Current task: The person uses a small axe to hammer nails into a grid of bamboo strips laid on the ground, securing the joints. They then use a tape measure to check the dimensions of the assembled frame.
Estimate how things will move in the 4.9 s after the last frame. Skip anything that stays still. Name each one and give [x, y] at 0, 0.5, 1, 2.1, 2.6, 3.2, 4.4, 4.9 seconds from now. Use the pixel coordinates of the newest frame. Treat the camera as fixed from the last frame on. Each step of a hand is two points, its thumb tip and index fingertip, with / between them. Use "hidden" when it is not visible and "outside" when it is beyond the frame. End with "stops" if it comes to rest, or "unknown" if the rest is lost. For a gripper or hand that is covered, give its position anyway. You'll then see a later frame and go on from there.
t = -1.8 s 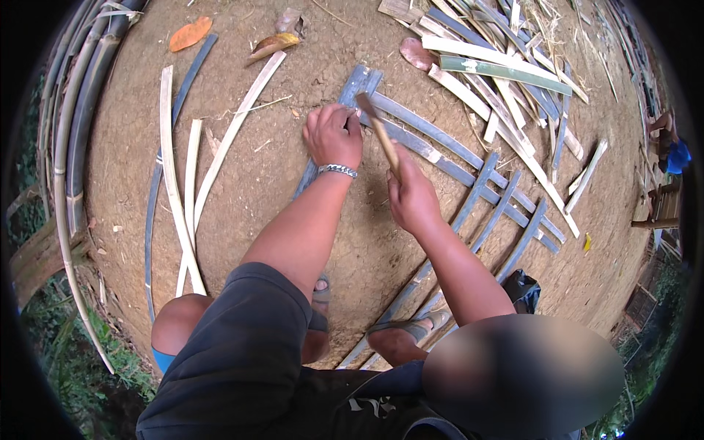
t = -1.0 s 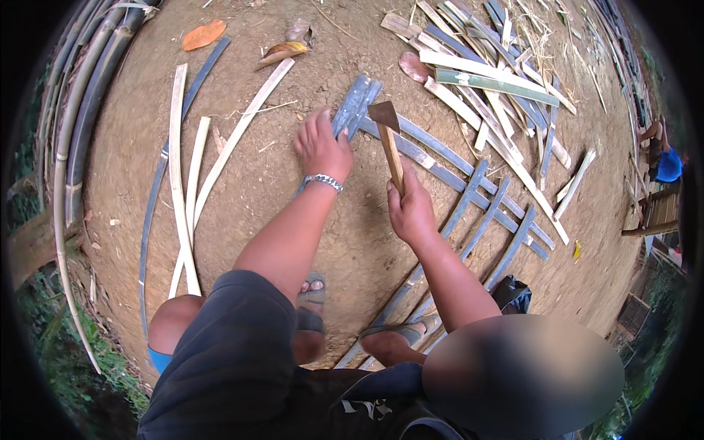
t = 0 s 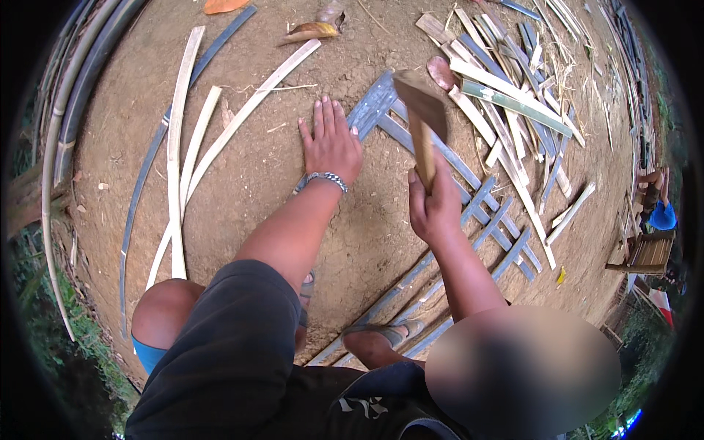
small axe with wooden handle: [421, 130] [428, 122] [393, 136] [409, 140] [482, 233] [427, 251] [469, 248] [465, 247]
right hand: [413, 177]/[426, 141] [418, 171]/[429, 137] [412, 177]/[414, 144] [415, 193]/[420, 168] [462, 263]/[470, 251] [418, 289]/[423, 274] [445, 270]/[450, 261] [442, 269]/[449, 259]

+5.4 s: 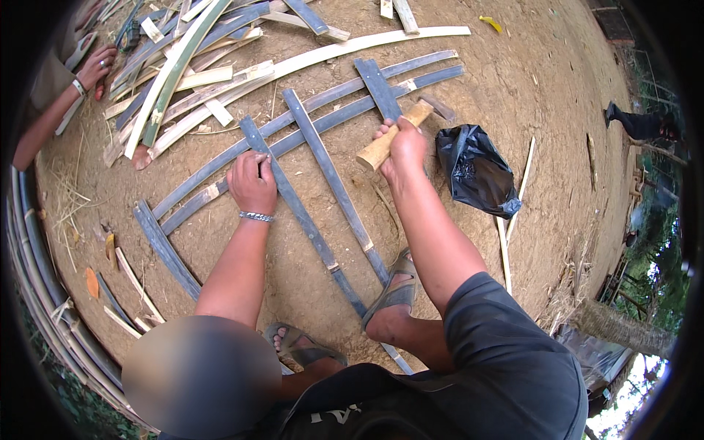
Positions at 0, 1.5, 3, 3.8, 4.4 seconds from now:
small axe with wooden handle: [407, 124] [311, 178] [296, 175] [304, 162] [303, 167]
right hand: [398, 117]/[399, 119] [311, 221]/[317, 200] [310, 214]/[315, 185] [312, 212]/[316, 179] [319, 212]/[321, 181]

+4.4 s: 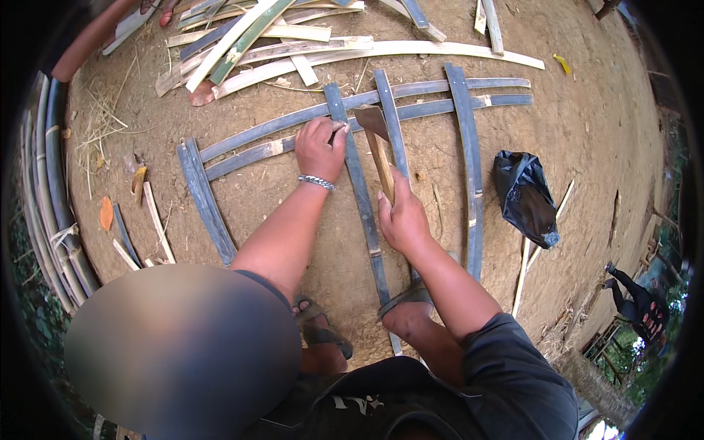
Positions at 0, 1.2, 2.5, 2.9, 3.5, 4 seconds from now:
small axe with wooden handle: [377, 148] [364, 149] [386, 154] [526, 279] [501, 303] [503, 288]
left hand: [344, 129]/[340, 126] [331, 102]/[298, 72] unknown
right hand: [382, 196]/[391, 167] [371, 196]/[380, 170] [395, 198]/[403, 181] [517, 300]/[526, 286] [480, 321]/[484, 317] [483, 311]/[487, 306]

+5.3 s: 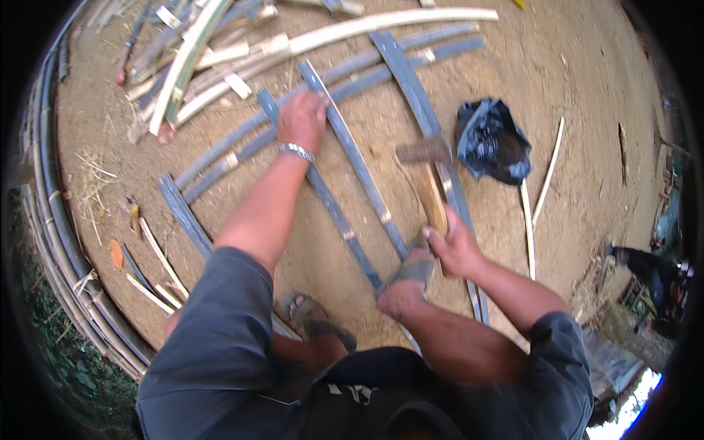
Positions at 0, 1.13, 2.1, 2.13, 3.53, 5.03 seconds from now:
small axe with wooden handle: [428, 185] [364, 79] [339, 59] [339, 59] [351, 120] [411, 144]
left hand: [326, 100]/[321, 99] [330, 108]/[327, 104] [332, 109]/[328, 107] [331, 107]/[327, 105] [328, 104]/[323, 105] [318, 73]/[288, 56]
right hand: [425, 235]/[428, 216] [335, 113]/[354, 103] [338, 104]/[352, 83] [338, 103]/[352, 82] [367, 163]/[371, 133] [403, 187]/[413, 161]

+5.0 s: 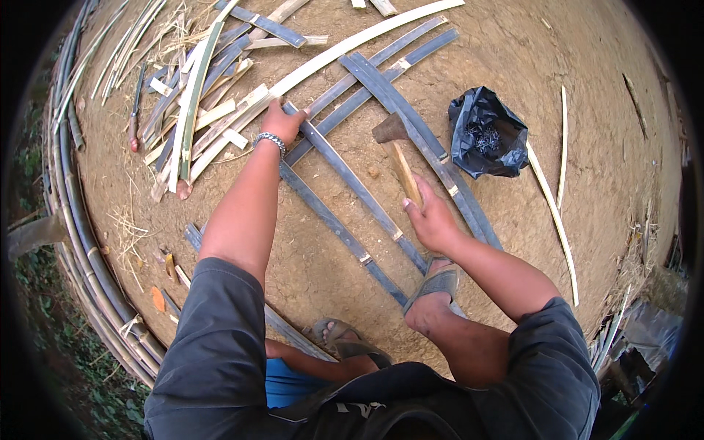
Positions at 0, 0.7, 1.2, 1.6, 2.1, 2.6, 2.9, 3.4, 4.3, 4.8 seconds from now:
left hand: [306, 111]/[277, 101] [302, 135]/[284, 94] [303, 131]/[283, 91] [303, 131]/[282, 91] [297, 134]/[278, 89] [293, 132]/[278, 83] [294, 130]/[279, 80] [294, 133]/[280, 83] [325, 156]/[295, 116] [340, 160]/[298, 114]
right hand: [407, 202]/[413, 174] [417, 202]/[412, 171] [371, 184]/[371, 157] [339, 146]/[338, 131] [331, 154]/[321, 131] [316, 162]/[312, 126] [329, 157]/[321, 133] [341, 163]/[330, 149] [412, 212]/[406, 180] [416, 218]/[418, 187]

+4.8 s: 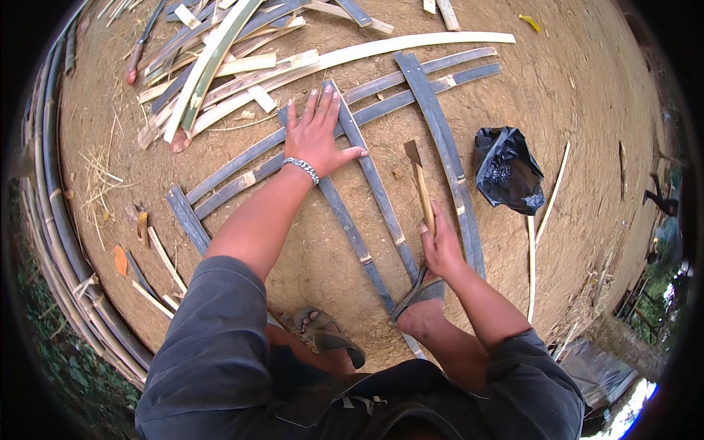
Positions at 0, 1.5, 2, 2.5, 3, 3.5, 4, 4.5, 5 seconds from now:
small axe with wooden handle: [420, 179] [391, 160] [407, 156] [384, 141] [383, 134] [542, 263] [517, 294] [509, 296] [515, 289]
right hand: [424, 226]/[432, 198] [399, 187]/[401, 160] [402, 181]/[405, 154] [403, 183]/[404, 156] [411, 182]/[414, 159] [527, 291]/[537, 273] [488, 317]/[491, 315] [480, 321]/[485, 315] [486, 315]/[489, 309]

